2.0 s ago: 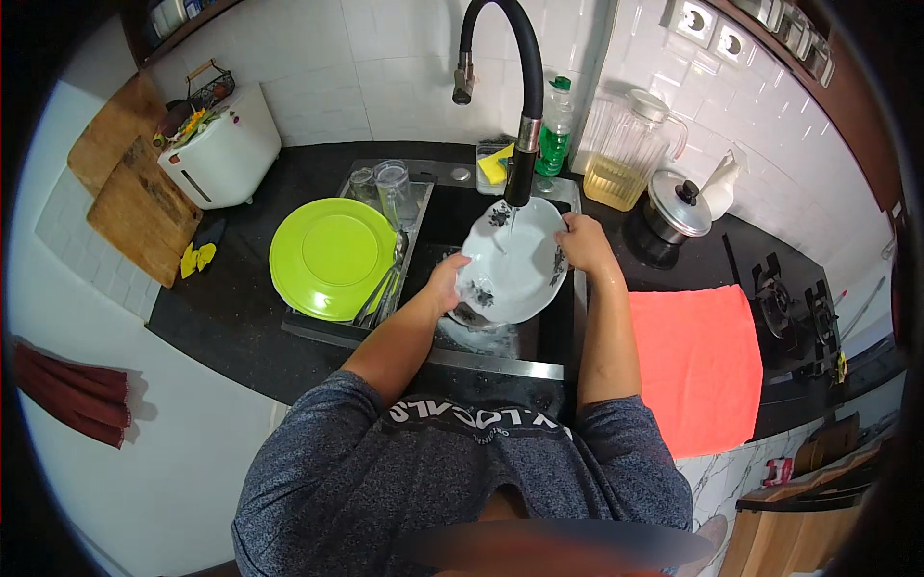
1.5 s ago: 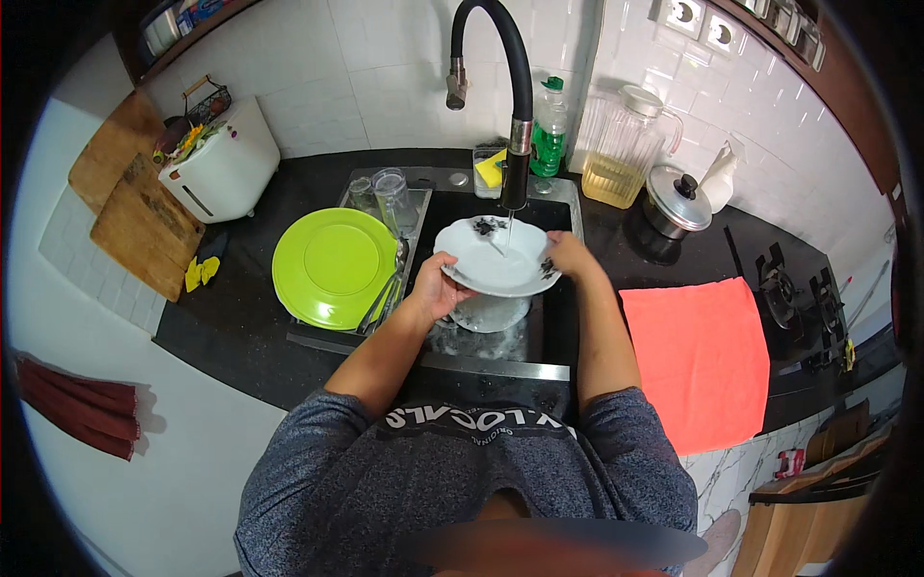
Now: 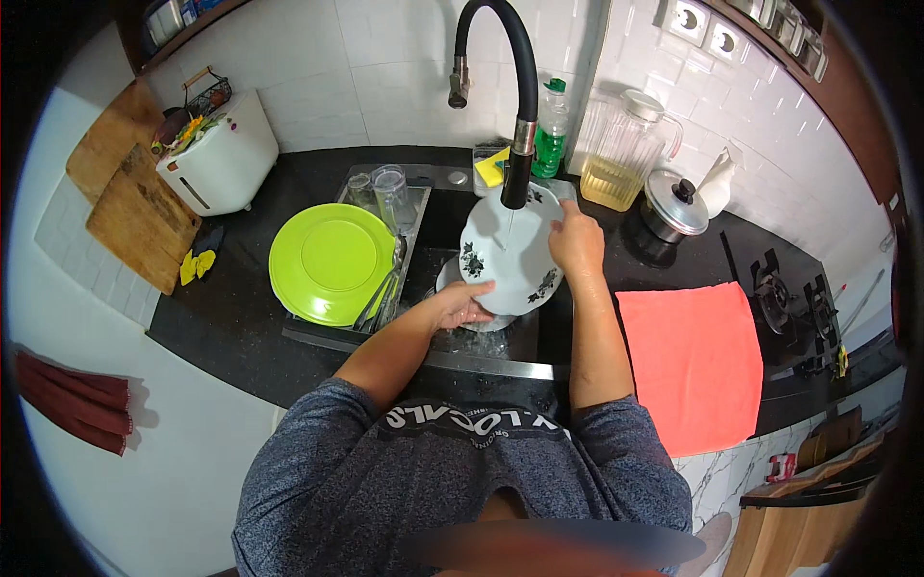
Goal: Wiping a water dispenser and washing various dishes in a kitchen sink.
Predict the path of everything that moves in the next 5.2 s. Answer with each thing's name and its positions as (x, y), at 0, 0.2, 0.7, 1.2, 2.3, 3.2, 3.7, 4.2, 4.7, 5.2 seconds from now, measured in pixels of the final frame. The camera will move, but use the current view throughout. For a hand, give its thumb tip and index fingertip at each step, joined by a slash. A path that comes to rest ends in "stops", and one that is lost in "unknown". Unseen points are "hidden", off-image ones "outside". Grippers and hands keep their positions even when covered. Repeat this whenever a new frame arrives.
white floral deep plate: (511, 250) (507, 249) (488, 250) (489, 254) (502, 250) (355, 223) (322, 228) (344, 244) (348, 255) (348, 261)
white floral deep plate: (478, 310) (478, 310) (478, 310) (478, 310) (478, 310) (478, 310) (478, 310) (478, 310) (462, 291) (480, 287)
left hand: (487, 280)/(495, 284) (462, 251)/(485, 255) (446, 249)/(470, 249) (446, 247)/(468, 246) (456, 241)/(470, 238) (314, 223)/(320, 212) (286, 230)/(293, 221) (310, 236)/(316, 230) (317, 248)/(313, 247) (318, 262)/(293, 283)
right hand: (555, 225)/(564, 214) (559, 232)/(567, 214) (477, 278)/(483, 248) (496, 260)/(513, 231) (551, 221)/(548, 228) (460, 127)/(471, 92) (444, 121)/(458, 84) (427, 212)/(431, 178) (473, 269)/(479, 261) (491, 326)/(494, 323)

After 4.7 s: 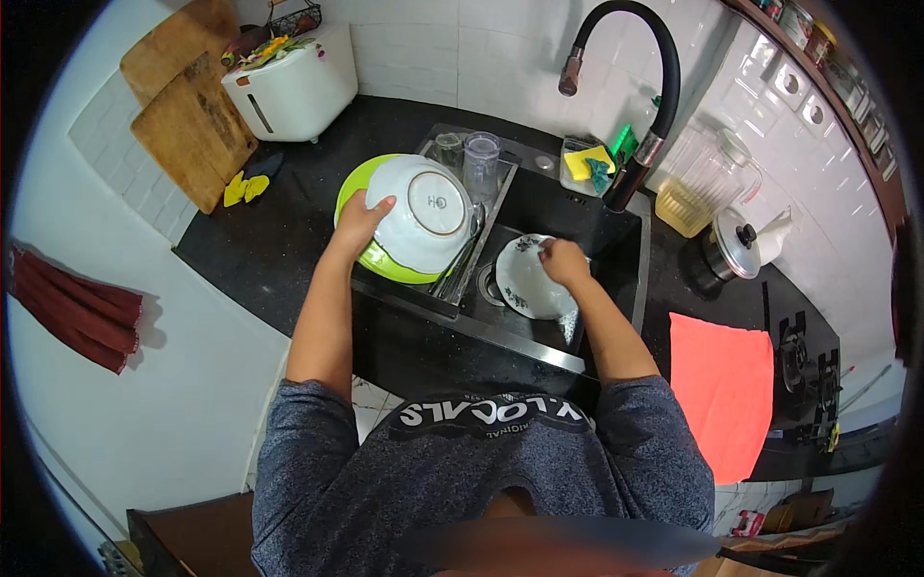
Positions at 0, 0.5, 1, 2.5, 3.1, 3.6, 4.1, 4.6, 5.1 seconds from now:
white floral deep plate: (537, 276) (540, 274) (538, 274) (550, 257) (550, 257) (556, 260) (559, 266) (551, 261) (560, 260)
yellow and green sponge: (589, 164) (589, 164) (589, 164) (580, 156) (544, 243) (521, 251) (536, 231) (536, 246) (540, 242)
left hand: (393, 197)/(386, 196) (390, 212)/(355, 229) (436, 216)/(417, 225) (528, 290)/(537, 276) (528, 285)/(535, 265) (522, 286)/(534, 259) (525, 289)/(534, 257) (525, 285)/(529, 251) (527, 285)/(531, 244)
right hand: (538, 255)/(544, 249) (535, 314)/(537, 312) (542, 307)/(548, 311) (583, 165)/(577, 159) (552, 260)/(544, 239) (530, 260)/(525, 237) (530, 249)/(536, 228) (524, 265)/(530, 232) (537, 263)/(534, 233)

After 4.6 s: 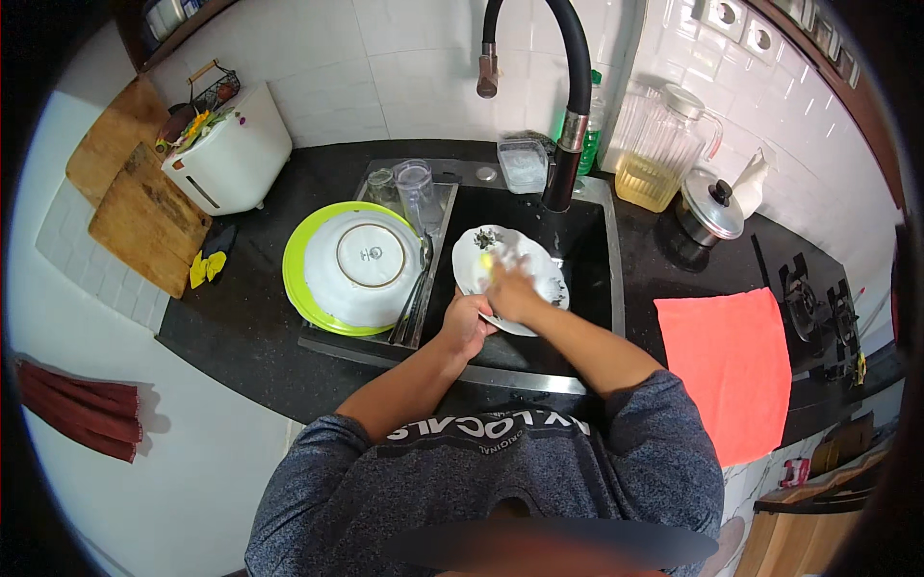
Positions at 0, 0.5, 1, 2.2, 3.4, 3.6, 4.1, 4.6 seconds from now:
white floral deep plate: (510, 280) (518, 277) (525, 286) (522, 273) (527, 278) (516, 271) (533, 278) (525, 275)
yellow and green sponge: (492, 265) (492, 263) (518, 228) (482, 278) (523, 239) (480, 291) (484, 243) (516, 248)
left hand: (489, 310)/(489, 271) (491, 310)/(489, 264) (494, 312)/(497, 271) (477, 269)/(496, 266) (478, 266)/(498, 264) (468, 268)/(492, 267) (475, 269)/(495, 265) (475, 267)/(492, 262)
right hand: (489, 286)/(489, 250) (500, 282)/(490, 252) (520, 240)/(522, 237) (495, 282)/(505, 276) (532, 260)/(522, 244) (505, 290)/(495, 276) (500, 259)/(491, 237) (524, 262)/(516, 239)

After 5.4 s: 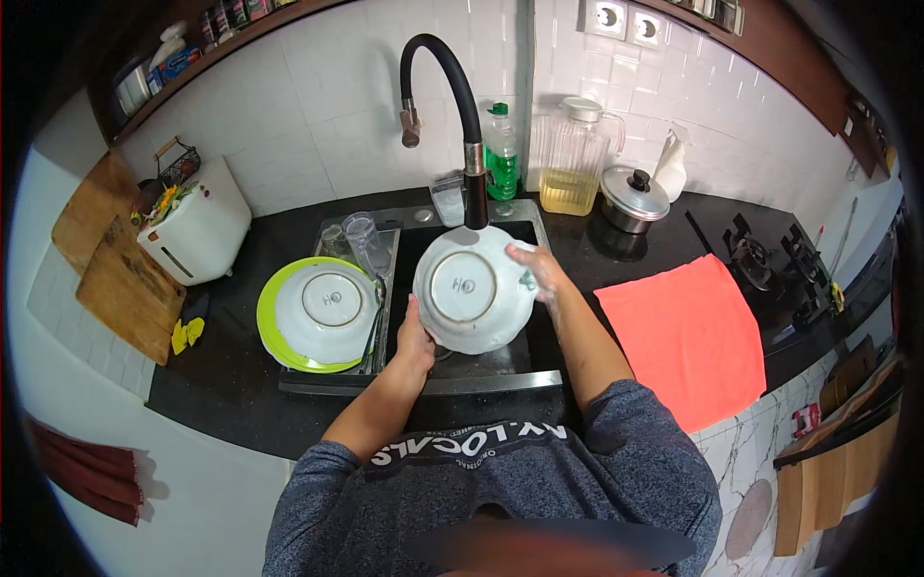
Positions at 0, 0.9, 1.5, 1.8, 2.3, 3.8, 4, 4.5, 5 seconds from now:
white floral deep plate: (475, 288) (465, 315) (461, 317) (466, 315) (466, 325) (462, 305) (466, 303) (466, 313) (460, 315)
yellow and green sponge: (530, 278) (488, 270) (460, 264) (473, 257) (442, 264) (497, 254) (490, 258) (471, 267) (450, 277)
left hand: (414, 294)/(430, 299) (429, 297)/(442, 296) (431, 300)/(443, 301) (435, 297)/(448, 300) (437, 300)/(449, 301) (425, 297)/(439, 292) (433, 304)/(441, 295) (453, 320)/(453, 317) (440, 308)/(444, 302)
right hand: (504, 249)/(494, 252) (431, 284)/(446, 280) (456, 273)/(457, 264) (467, 262)/(467, 256) (454, 274)/(454, 265) (493, 248)/(491, 247) (496, 239)/(495, 253) (446, 276)/(455, 266) (462, 283)/(466, 265)

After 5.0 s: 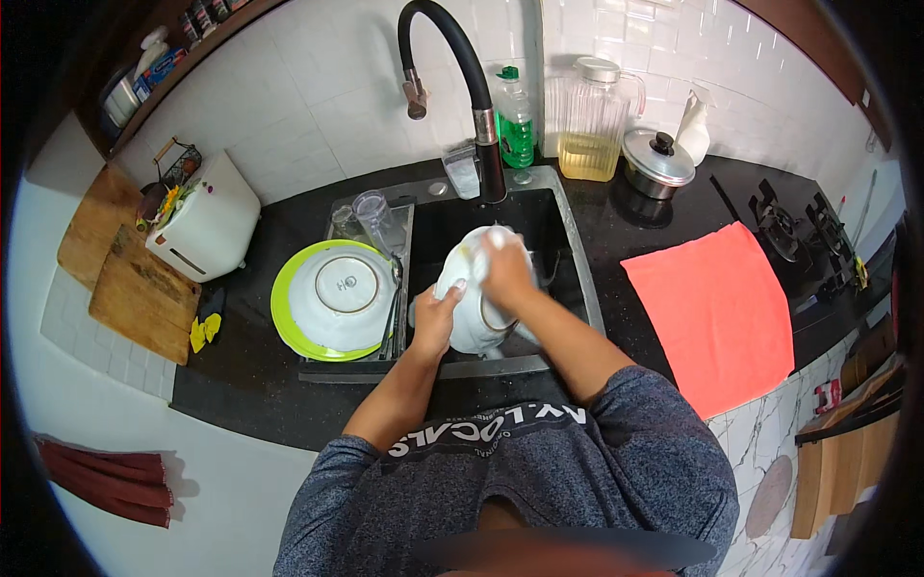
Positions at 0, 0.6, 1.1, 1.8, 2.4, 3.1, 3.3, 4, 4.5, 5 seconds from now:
yellow and green sponge: (472, 252) (477, 240) (496, 246) (456, 319) (475, 221) (474, 171) stops
left hand: (463, 285)/(467, 279) (440, 271)/(450, 266) (437, 271)/(453, 266) (435, 274)/(453, 267) (438, 270)/(452, 264) (448, 275)/(461, 272) (453, 275)/(467, 273) (469, 275)/(479, 275) (469, 284)/(473, 283) (465, 291)/(469, 290)
right hand: (485, 257)/(489, 238) (479, 260)/(482, 238) (506, 248)/(511, 235) (474, 320)/(462, 300) (479, 222)/(478, 212) (416, 106)/(411, 82) (412, 93)/(412, 82) (485, 122)/(478, 122) (476, 241)/(482, 237) (467, 244)/(476, 241)

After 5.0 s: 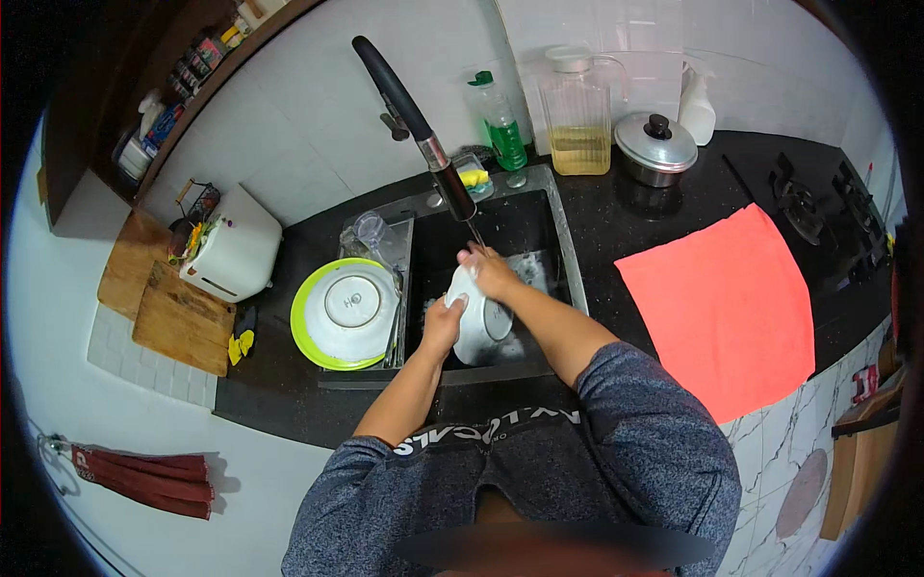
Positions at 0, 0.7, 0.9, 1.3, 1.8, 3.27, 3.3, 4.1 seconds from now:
white floral deep plate: (478, 312) (482, 289) (492, 286) (506, 283) (494, 266) (508, 262) (511, 261) (489, 267)
left hand: (464, 298)/(469, 296) (431, 286)/(441, 285) (447, 284)/(452, 285) (508, 252)/(496, 230) (502, 256)/(478, 236) (447, 271)/(476, 265) (449, 271)/(477, 266) (453, 279)/(463, 272)
right hand: (465, 253)/(478, 247) (505, 240)/(514, 252) (501, 235)/(505, 244) (502, 230)/(509, 241) (507, 220)/(512, 236) (558, 235)/(558, 220) (558, 230)/(558, 215) (484, 277)/(491, 256)

